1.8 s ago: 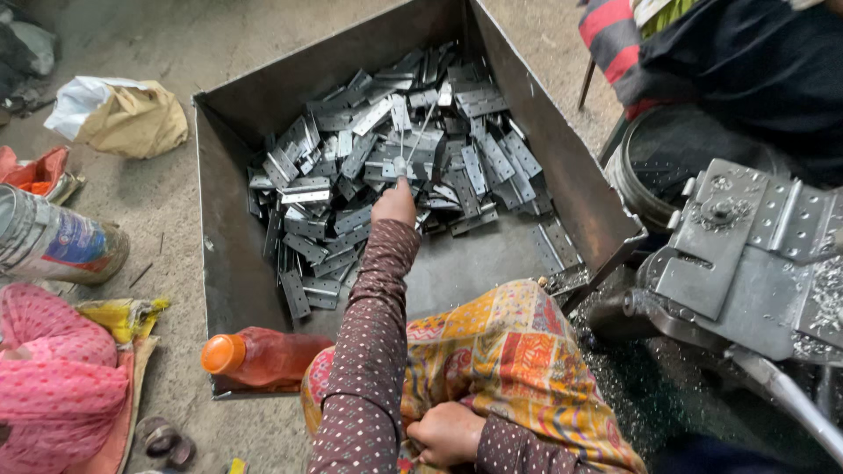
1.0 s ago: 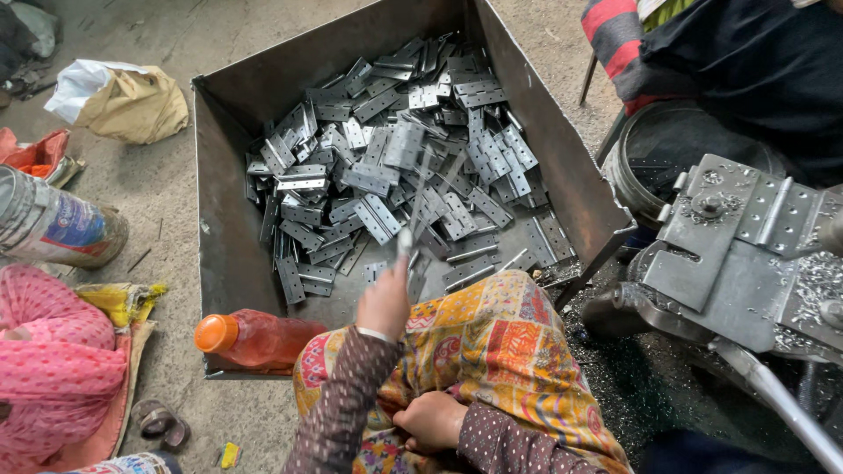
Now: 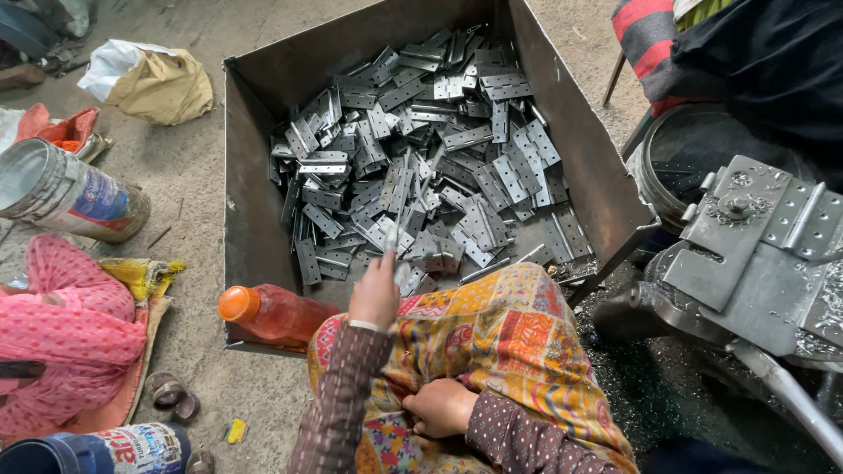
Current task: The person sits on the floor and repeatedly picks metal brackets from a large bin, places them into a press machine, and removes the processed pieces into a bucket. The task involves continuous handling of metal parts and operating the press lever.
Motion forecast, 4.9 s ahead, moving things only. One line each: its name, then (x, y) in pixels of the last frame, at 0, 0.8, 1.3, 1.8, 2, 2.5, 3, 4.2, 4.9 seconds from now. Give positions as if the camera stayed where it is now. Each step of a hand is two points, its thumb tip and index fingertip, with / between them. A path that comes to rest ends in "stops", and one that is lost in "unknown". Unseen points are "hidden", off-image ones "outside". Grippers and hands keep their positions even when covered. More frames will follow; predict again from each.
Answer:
two-pronged metal rake tool: (398, 217) (385, 238) (426, 176) (405, 244) (387, 196) (405, 253) (395, 189) (381, 177) (353, 272)
left hand: (391, 283)/(390, 253) (369, 301)/(371, 278) (417, 225)/(417, 206) (382, 315)/(384, 282) (377, 256)/(375, 230) (386, 301)/(389, 277) (381, 261)/(379, 228) (370, 231)/(366, 203) (337, 340)/(340, 311)

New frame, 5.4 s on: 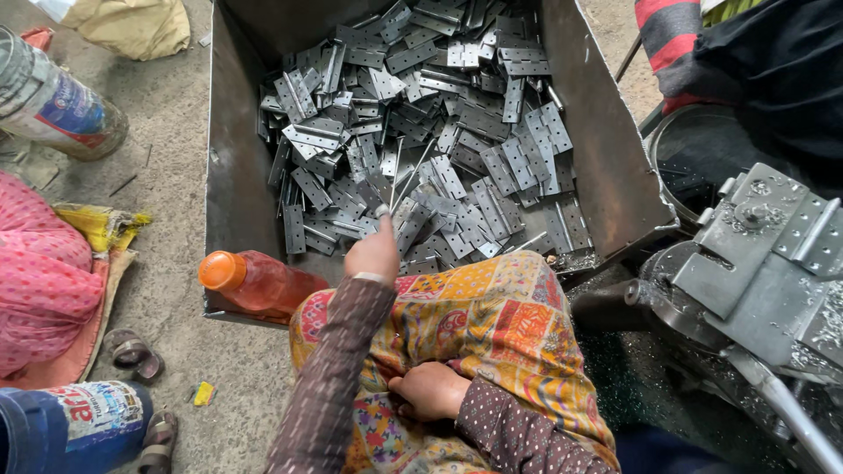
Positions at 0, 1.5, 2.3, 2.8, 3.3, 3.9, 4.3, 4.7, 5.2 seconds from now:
two-pronged metal rake tool: (402, 182) (207, 231) (255, 222) (255, 222) (255, 222) (255, 222) (255, 222) (255, 222) hidden
steel press lever: (777, 398) (777, 398) (777, 398) (777, 398) (777, 398) (777, 398) (777, 398) (784, 356) (747, 365)
perforated steel hinge: hidden hidden hidden (394, 186) (431, 185) (410, 187) (410, 191) (410, 189) (750, 248)
left hand: (383, 242)/(382, 220) (188, 247)/(129, 226) (399, 235)/(395, 211) (411, 216)/(405, 206) (424, 193)/(422, 184) (406, 200)/(403, 192) (408, 202)/(402, 188) (408, 205)/(403, 185) (739, 277)/(752, 259)
right hand: (401, 412)/(406, 393) (407, 413)/(411, 395) (406, 405)/(408, 389) (444, 410)/(442, 396) outside/(604, 463) (702, 432)/(710, 418) (772, 411)/(790, 397) (772, 376)/(802, 368) (720, 408)/(757, 406)

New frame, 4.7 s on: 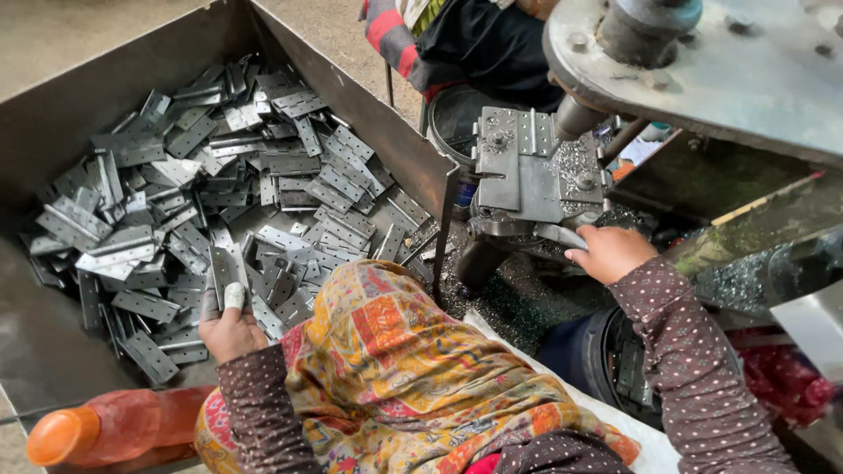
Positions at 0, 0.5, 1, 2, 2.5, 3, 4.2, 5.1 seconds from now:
steel press lever: (561, 236) (560, 251) (554, 256) (543, 282) (545, 277) (544, 285) (572, 263) (535, 300)
perforated steel hinge: (229, 273) (502, 175) (517, 167) (523, 169) (520, 145) (524, 134) (497, 181) (527, 174)
left hand: (233, 287)/(218, 272) (506, 199)/(507, 183) (522, 200)/(512, 185) (527, 195)/(517, 187) (518, 189)/(515, 181) (517, 188)/(517, 178) (527, 203)/(511, 182) (520, 206)/(515, 197)
right hand: (569, 253)/(582, 237) (561, 295)/(580, 278) (548, 293)/(565, 282) (543, 315)/(561, 301) (544, 319)/(563, 305) (544, 326)/(562, 317) (576, 272)/(599, 251) (528, 332)/(548, 314)

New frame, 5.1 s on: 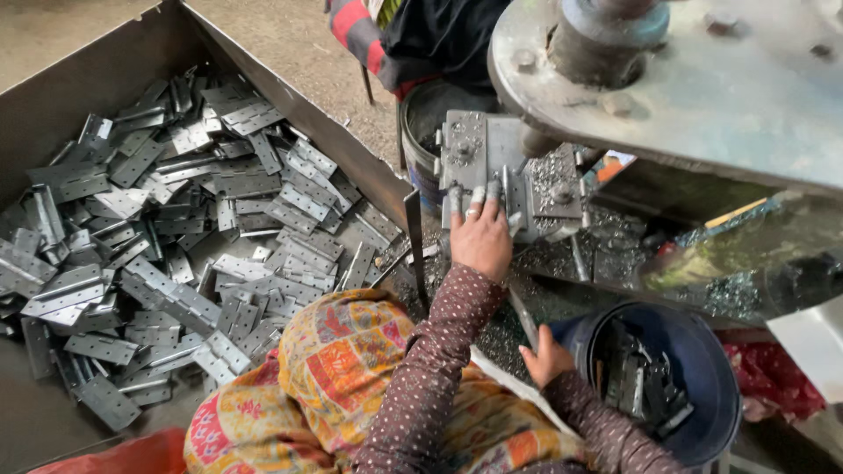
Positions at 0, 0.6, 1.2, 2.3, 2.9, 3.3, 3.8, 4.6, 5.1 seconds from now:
steel press lever: (523, 316) (533, 303) (534, 310) (549, 291) (545, 296) (552, 299) (545, 298) (530, 316) (529, 314)
perforated steel hinge: (504, 194) (505, 170) (503, 144) stops
perforated steel hinge: hidden hidden hidden (301, 231) (481, 209) (513, 211) (512, 193) (506, 191) (509, 173)
left hand: (502, 222)/(497, 211) (503, 202)/(500, 191) (501, 187)/(500, 175) (290, 240)/(304, 227) (474, 249)/(463, 207) (523, 255)/(511, 223) (511, 225)/(501, 207) (506, 229)/(500, 219) (511, 204)/(504, 193)
right hand: (520, 343)/(540, 323) (534, 333)/(556, 321) (534, 336)/(554, 319) (569, 309)/(583, 286) (552, 311)/(564, 287) (550, 309)/(562, 286) (547, 311)/(562, 283) (528, 339)/(545, 326) (527, 337)/(544, 321)

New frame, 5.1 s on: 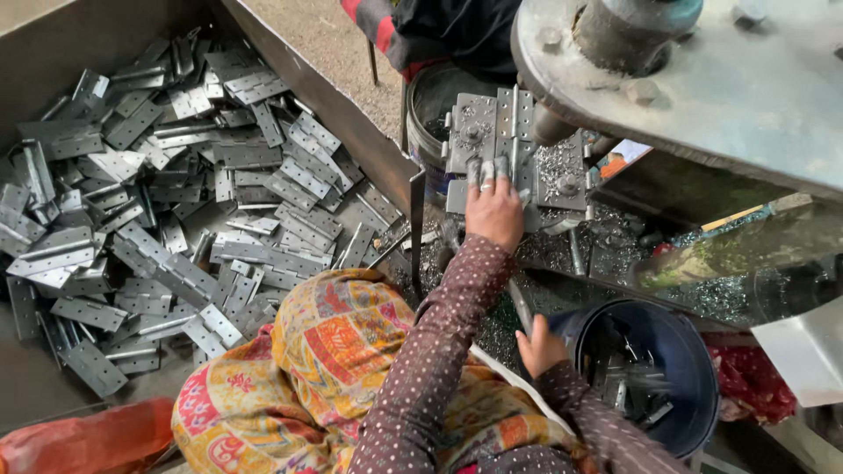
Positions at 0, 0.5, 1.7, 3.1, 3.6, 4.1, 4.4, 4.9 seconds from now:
steel press lever: (522, 307) (518, 308) (535, 292) (520, 303) (520, 303) (521, 307) (539, 298) (548, 286)
perforated steel hinge: (515, 165) (511, 151) (511, 203) (514, 166) (515, 151) (520, 138) (521, 147) (521, 147)
left hand: (514, 196)/(508, 184) (513, 191)/(505, 184) (525, 229)/(524, 219) (509, 195)/(507, 182) (511, 182)/(506, 178) (512, 185)/(510, 178) (476, 202)/(480, 187) (264, 270)/(283, 255)
right hand: (518, 329)/(536, 314) (518, 328)/(536, 317) (544, 299)/(565, 275) (521, 332)/(542, 318) (518, 330)/(537, 320) (519, 333)/(539, 318) (535, 330)/(560, 316) (568, 291)/(582, 279)

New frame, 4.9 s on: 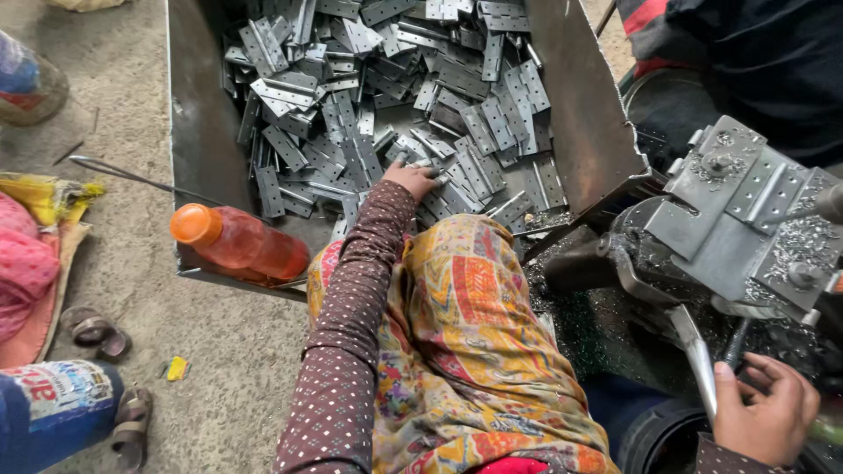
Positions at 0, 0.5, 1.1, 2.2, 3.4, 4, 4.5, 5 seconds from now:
steel press lever: (695, 353) (702, 361) (692, 344) (687, 349) (630, 358) (637, 350) (634, 357) (659, 352)
perforated steel hinge: hidden hidden (400, 147) (726, 252) (726, 234) (742, 210) (742, 205) (750, 205)
left hand: (415, 189)/(435, 184) (452, 153)/(469, 146) (416, 183)/(415, 150) (701, 295)/(720, 272) (703, 262)/(701, 246) (725, 247)/(709, 231) (708, 243)/(706, 233) (713, 254)/(704, 250)
right hand: (717, 371)/(746, 368) (719, 382)/(749, 370) (706, 365)/(730, 359) (695, 367)/(719, 358) (609, 376)/(641, 370) (614, 376)/(646, 374) (615, 379)/(651, 378) (656, 383)/(700, 380)

